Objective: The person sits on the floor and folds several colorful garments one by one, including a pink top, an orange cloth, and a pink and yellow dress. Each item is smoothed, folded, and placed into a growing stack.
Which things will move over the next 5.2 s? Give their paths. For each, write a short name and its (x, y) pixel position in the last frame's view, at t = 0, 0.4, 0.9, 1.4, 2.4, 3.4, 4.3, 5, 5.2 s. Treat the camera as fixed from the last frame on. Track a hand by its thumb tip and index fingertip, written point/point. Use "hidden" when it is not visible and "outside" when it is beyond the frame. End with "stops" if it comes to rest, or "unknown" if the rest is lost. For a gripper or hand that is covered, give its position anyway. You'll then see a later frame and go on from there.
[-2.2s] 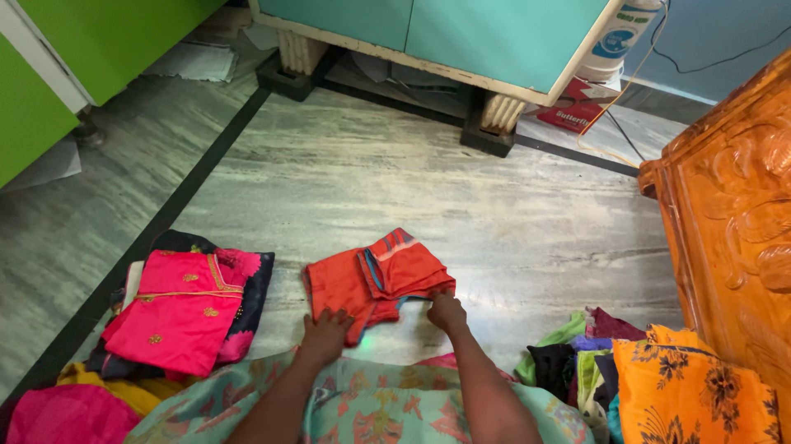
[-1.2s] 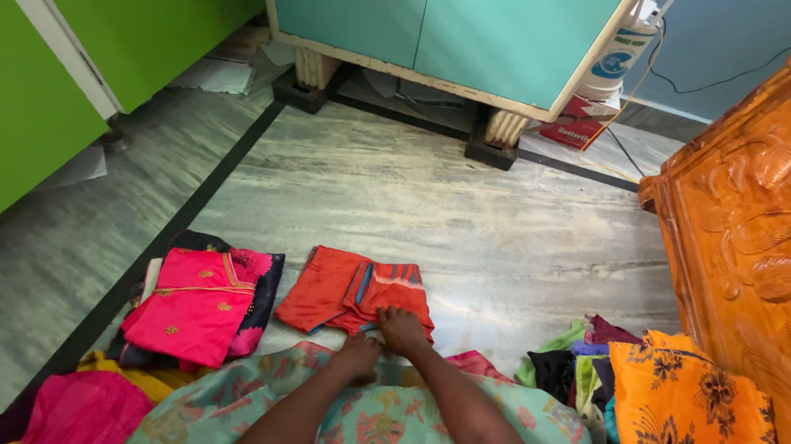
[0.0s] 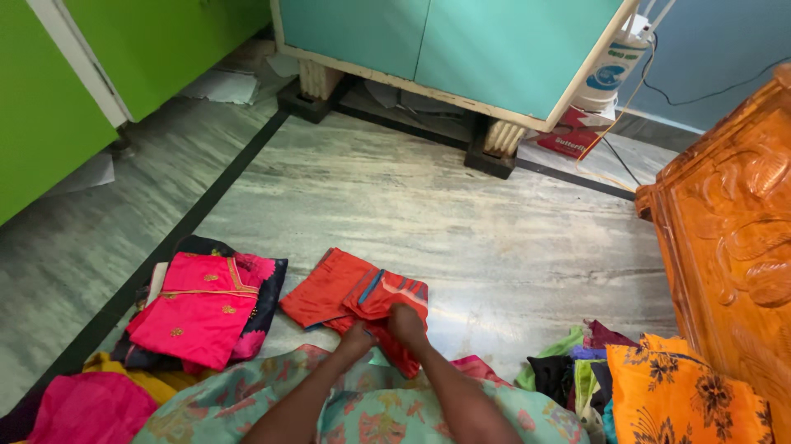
red-orange blouse: (358, 300) (352, 295) (355, 302) (350, 312) (353, 324) (381, 287) (438, 275) (398, 296) (408, 298)
left hand: (386, 332)/(381, 326) (362, 291)/(371, 296) (379, 304)/(380, 293) (370, 293)/(377, 285) (375, 299)/(386, 293) (358, 288)/(368, 253) (375, 296)/(379, 282) (303, 251)/(307, 248) (298, 264)/(299, 252)
right hand: (387, 311)/(389, 310) (362, 322)/(362, 319) (391, 297)/(387, 258) (380, 325)/(364, 257) (383, 297)/(381, 285) (408, 226)/(424, 216) (496, 179)/(524, 171) (527, 242)/(519, 219) (554, 244)/(545, 212)

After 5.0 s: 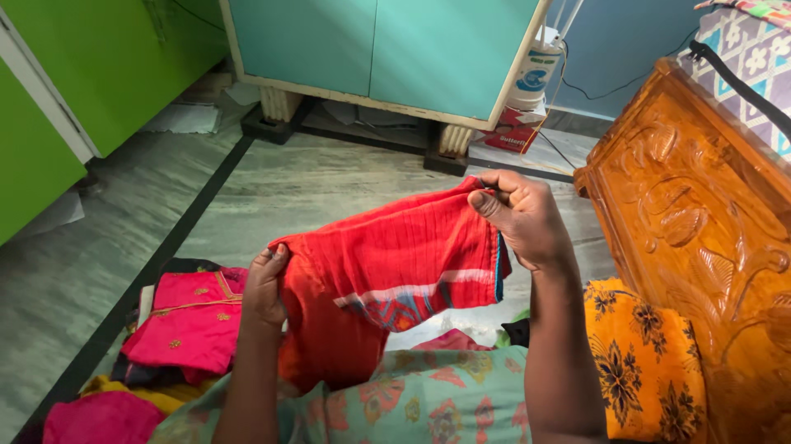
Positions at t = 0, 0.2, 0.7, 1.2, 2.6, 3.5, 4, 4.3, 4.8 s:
red-orange blouse: (377, 269) (386, 269) (401, 198) (373, 284) (356, 308) (351, 302) (340, 334) (341, 329) (338, 317)
left hand: (284, 248)/(287, 245) (281, 258)/(281, 248) (337, 185)/(346, 156) (327, 304)/(335, 301) (316, 369)/(321, 362) (319, 349)/(321, 346) (306, 298)/(298, 290) (344, 337)/(339, 341) (328, 312)/(332, 321)
right hand: (475, 198)/(468, 183) (498, 200)/(487, 177) (512, 161)/(513, 149) (459, 320)/(446, 314) (380, 263)/(373, 243) (359, 358)/(343, 321) (361, 349)/(355, 346) (357, 334)/(352, 330) (358, 309)/(349, 302)

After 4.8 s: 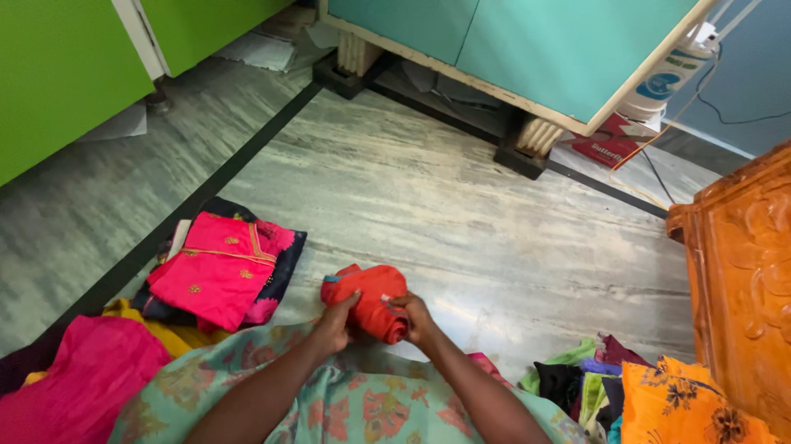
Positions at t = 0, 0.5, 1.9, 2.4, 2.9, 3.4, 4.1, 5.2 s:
red-orange blouse: (368, 300) (368, 306) (390, 270) (393, 284) (389, 278) (194, 227) (218, 264) (215, 268)
left hand: (359, 293)/(360, 300) (366, 289)/(363, 279) (323, 243)/(352, 250) (358, 259)/(380, 261) (368, 263)/(372, 252) (184, 230)/(174, 222) (211, 271)/(189, 280) (257, 268)/(227, 241)
right hand: (390, 299)/(383, 287) (389, 299)/(404, 276) (422, 262)/(409, 250) (426, 261)/(416, 257) (432, 259)/(422, 257) (431, 267)/(426, 259) (428, 267)/(424, 259) (439, 264)/(434, 257)

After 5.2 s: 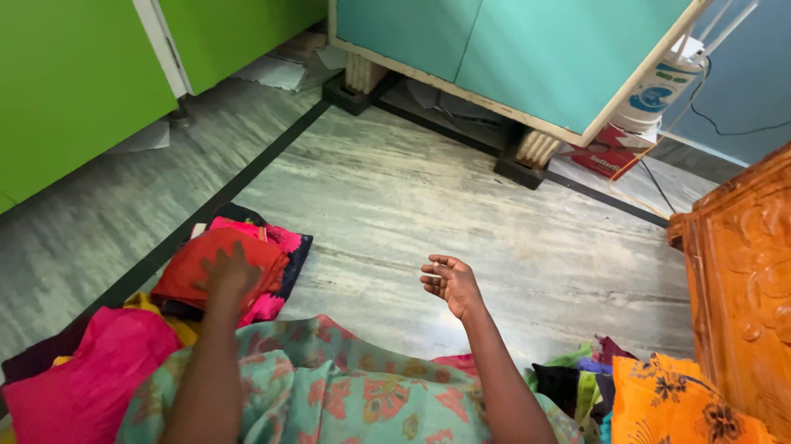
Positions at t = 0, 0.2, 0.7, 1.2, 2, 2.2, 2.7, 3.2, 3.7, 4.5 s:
pink and yellow ruffled top: (94, 375) (94, 375) (94, 375) (80, 393) (78, 402) (78, 398) (92, 296) (416, 286) (401, 250) (392, 290)
left hand: (262, 268)/(235, 242) (203, 273)/(163, 245) (159, 347)/(99, 335) (76, 385)/(6, 431) (99, 406)/(68, 432) (95, 404)/(61, 429) (137, 266)/(75, 247) (410, 295)/(399, 271) (384, 269)/(385, 256) (363, 315)/(357, 281)
right hand: (435, 264)/(430, 258) (439, 264)/(434, 258) (436, 265)/(433, 259) (434, 268)/(432, 262) (431, 269)/(430, 262) (432, 270)/(431, 263) (425, 271)/(423, 264) (411, 271)/(407, 260) (427, 262)/(421, 252) (405, 315)/(412, 287)

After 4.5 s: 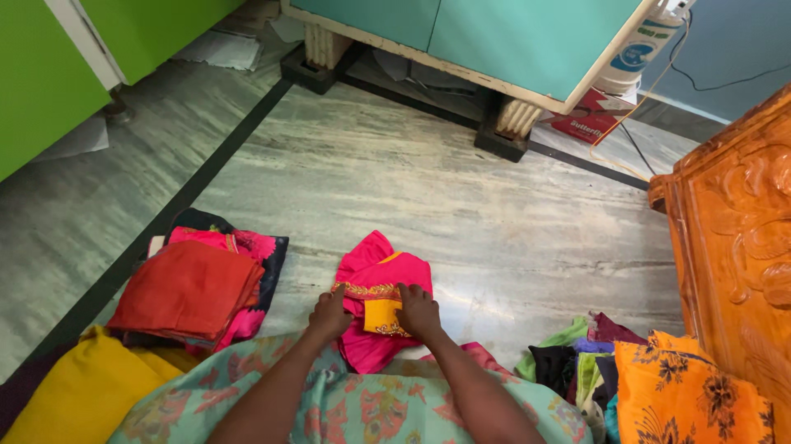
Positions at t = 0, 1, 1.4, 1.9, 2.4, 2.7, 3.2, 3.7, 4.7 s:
pink and yellow ruffled top: (382, 300) (383, 306) (374, 310) (366, 312) (360, 307) (341, 289) (345, 292) (379, 341) (398, 302)
left hand: (352, 318)/(342, 283) (351, 312)/(347, 295) (380, 283)/(384, 273) (376, 281)/(383, 267) (367, 265)/(374, 251) (308, 232)/(309, 214) (319, 243)/(322, 215) (390, 318)/(412, 277) (343, 269)/(355, 252)
right hand: (397, 313)/(401, 283) (390, 317)/(391, 290) (387, 287)/(393, 260) (379, 287)/(383, 266) (382, 277)/(392, 248) (383, 287)/(394, 255) (380, 278)/(380, 259) (409, 318)/(394, 269) (519, 264)/(503, 251)

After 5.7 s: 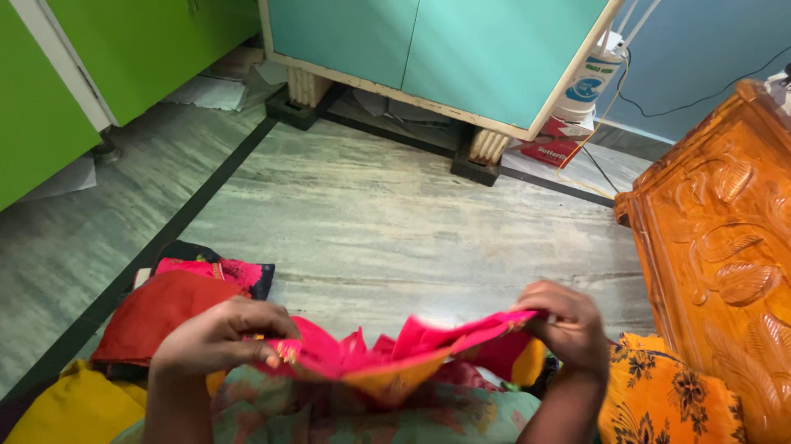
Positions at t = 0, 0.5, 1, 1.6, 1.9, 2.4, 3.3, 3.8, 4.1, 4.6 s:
pink and yellow ruffled top: (395, 360) (402, 242) (386, 300) (385, 302) (385, 299) (385, 302) stops
left hand: (277, 350)/(289, 332) (302, 254)/(299, 244) (333, 370)/(335, 360) (332, 380)/(332, 366) (327, 372)/(326, 365) (324, 374)/(326, 369) (329, 365)/(334, 354) (331, 361)/(338, 340) (330, 365)/(336, 340) (317, 343)/(306, 325)
right hand: (512, 319)/(512, 308) (530, 247)/(545, 248) (428, 363)/(419, 351) (426, 359)/(412, 349) (425, 364)/(411, 356) (413, 372)/(405, 361) (416, 340)/(411, 322) (425, 330)/(428, 312) (421, 334)/(421, 308) (439, 320)/(462, 301)

